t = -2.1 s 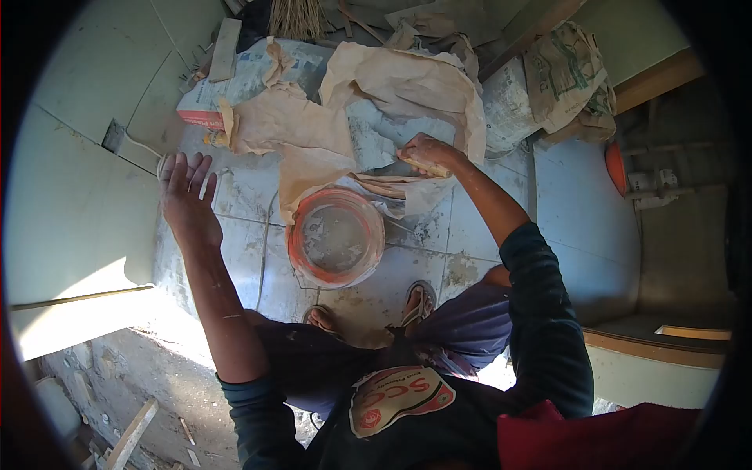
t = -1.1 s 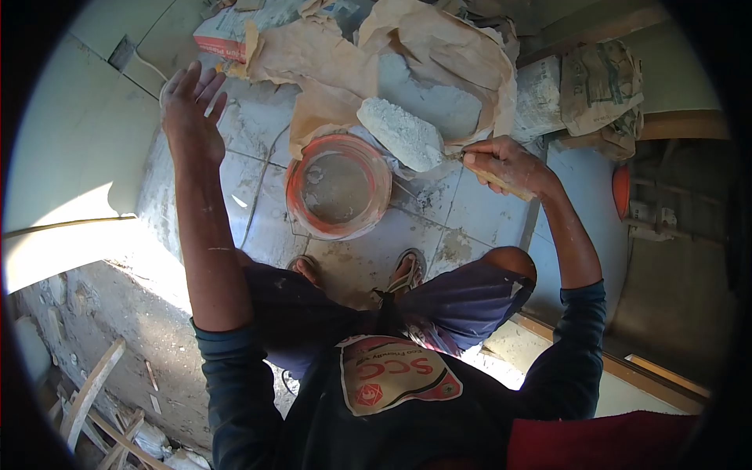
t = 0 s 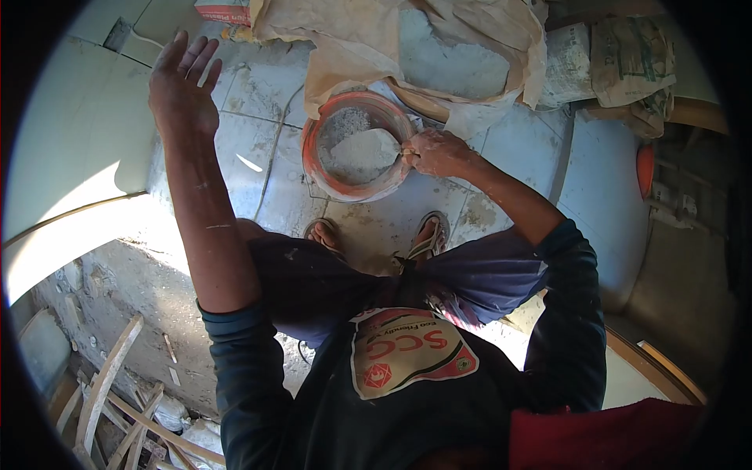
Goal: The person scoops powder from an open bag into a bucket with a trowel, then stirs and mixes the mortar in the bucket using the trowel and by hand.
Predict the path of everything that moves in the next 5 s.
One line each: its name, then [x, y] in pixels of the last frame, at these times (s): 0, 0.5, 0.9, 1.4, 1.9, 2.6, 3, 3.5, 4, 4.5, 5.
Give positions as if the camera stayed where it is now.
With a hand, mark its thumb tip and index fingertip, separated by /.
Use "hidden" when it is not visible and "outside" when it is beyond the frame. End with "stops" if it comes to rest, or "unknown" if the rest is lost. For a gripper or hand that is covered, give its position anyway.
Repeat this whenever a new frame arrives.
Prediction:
metal trowel with wooden handle: [383, 149] [380, 124] [381, 132] [391, 129] [475, 68] [441, 74] [456, 67] [499, 69] [405, 151] [391, 143] [385, 132]
left hand: [177, 51]/[181, 40] [181, 46]/[184, 37] [183, 43]/[188, 38] [188, 40]/[191, 35] [188, 36]/[187, 39] [183, 33]/[180, 39] [194, 29]/[190, 34] [201, 28]/[196, 34] [205, 22]/[202, 27] [190, 35]/[194, 33] [181, 43]/[186, 37]
right hand: [406, 159]/[410, 148] [406, 146]/[400, 130] [414, 152]/[405, 135] [422, 148]/[420, 136] [517, 96]/[512, 80] [454, 82]/[458, 73] [473, 70]/[478, 80] [527, 78]/[524, 87] [428, 158]/[432, 159] [415, 154]/[417, 148] [412, 150]/[411, 133]

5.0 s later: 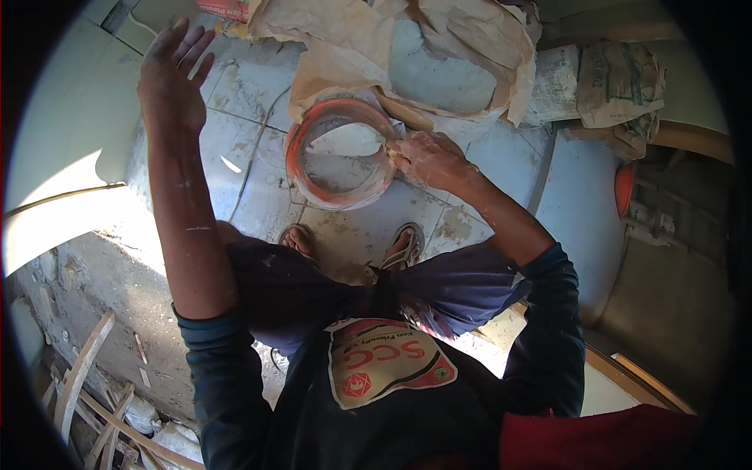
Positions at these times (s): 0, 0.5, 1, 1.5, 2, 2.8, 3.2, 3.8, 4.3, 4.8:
metal trowel with wooden handle: [368, 141] [483, 72] [451, 74] [457, 70] [453, 78] [445, 94] [445, 93] [454, 80] [461, 82] [477, 80]
left hand: [177, 31]/[182, 26] [183, 23]/[186, 26] [179, 22]/[182, 25] [161, 47]/[174, 31] [198, 27]/[182, 22] stops
right hand: [394, 161]/[394, 144] [499, 89]/[503, 81] [450, 85]/[449, 86] [462, 74]/[462, 76] [446, 89]/[449, 81] [447, 108]/[451, 99] [454, 97]/[457, 97] [482, 91]/[484, 98] [481, 88]/[479, 95] [500, 89]/[497, 96]

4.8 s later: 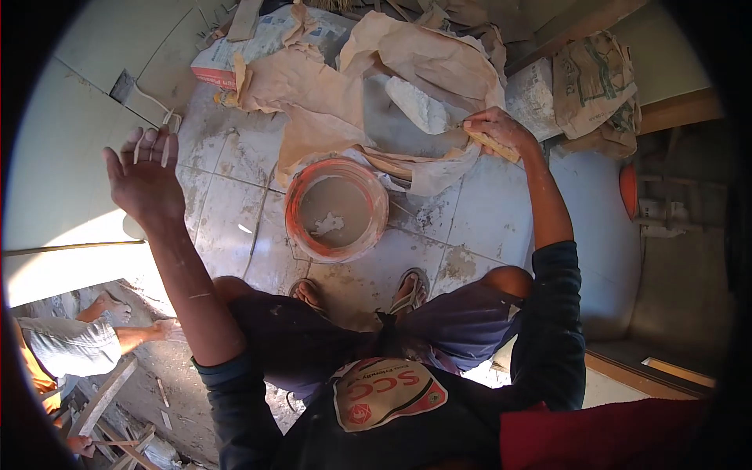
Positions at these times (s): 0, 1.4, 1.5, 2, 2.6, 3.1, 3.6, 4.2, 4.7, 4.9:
metal trowel with wooden handle: [444, 121] [354, 208] [357, 208] [342, 192] [353, 210] [347, 190] [370, 198] [443, 109] [430, 116] [410, 135]
left hand: [109, 153]/[139, 127] [145, 145]/[165, 127] [145, 145]/[165, 128] [147, 145]/[166, 129] [147, 145]/[167, 133] [152, 140]/[172, 127] [157, 134]/[175, 124] [156, 130]/[174, 123] [152, 131]/[170, 122] [158, 127]/[176, 120]
right hand: [466, 124]/[466, 132] [375, 213]/[377, 205] [380, 213]/[382, 202] [374, 208]/[364, 195] [383, 215]/[373, 206] [373, 204]/[365, 194] [397, 214]/[392, 203] [466, 118]/[470, 111] [431, 135]/[431, 134] [419, 141]/[422, 138]

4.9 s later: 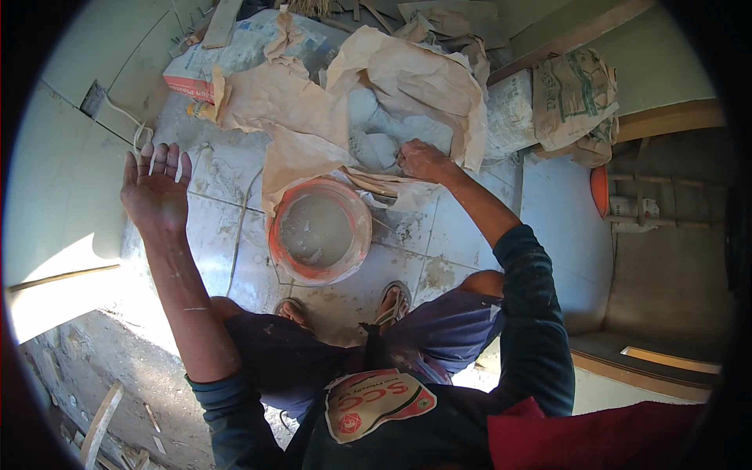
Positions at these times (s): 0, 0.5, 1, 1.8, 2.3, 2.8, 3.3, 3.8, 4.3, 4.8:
metal trowel with wooden handle: [392, 153] [404, 154] [439, 140] [345, 238] [345, 233] [342, 221] [397, 161] [413, 133] [387, 155] [394, 161]
left hand: [133, 155]/[153, 147] [131, 158]/[150, 148] [133, 158]/[152, 148] [125, 173]/[145, 159] [126, 173]/[146, 158] [129, 172]/[147, 160] [134, 161]/[153, 149] [132, 166]/[150, 155] [129, 159]/[148, 149] [134, 158]/[153, 147]
right hand: [402, 159]/[405, 156] [417, 156]/[420, 161] [461, 147]/[458, 148] [368, 240]/[373, 240] [367, 241]/[367, 231] [368, 234]/[363, 219] [435, 178]/[435, 162] [413, 144]/[413, 144] [397, 161]/[401, 159] [405, 166]/[406, 165]

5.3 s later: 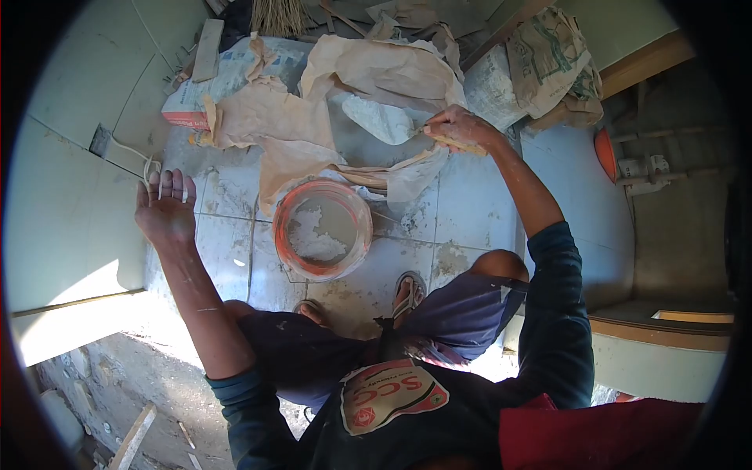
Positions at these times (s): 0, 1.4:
metal trowel with wooden handle: [405, 127] [336, 218]
right hand: [427, 131]/[427, 132] [357, 227]/[358, 213]

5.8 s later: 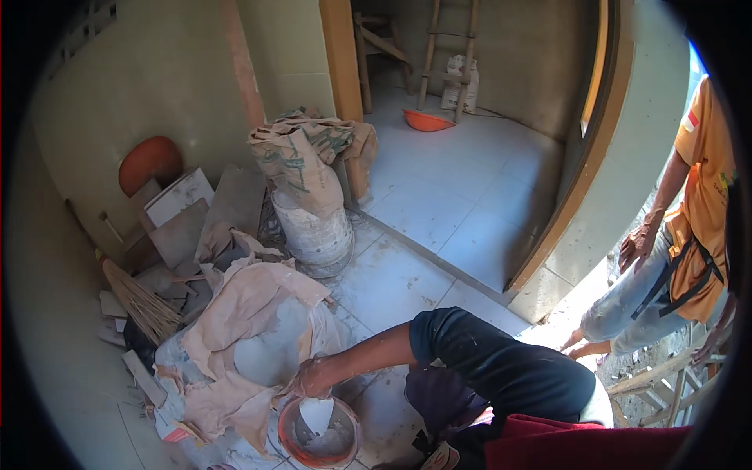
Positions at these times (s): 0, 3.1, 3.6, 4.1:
metal trowel with wooden handle: [316, 408] hidden [321, 412] [312, 422]

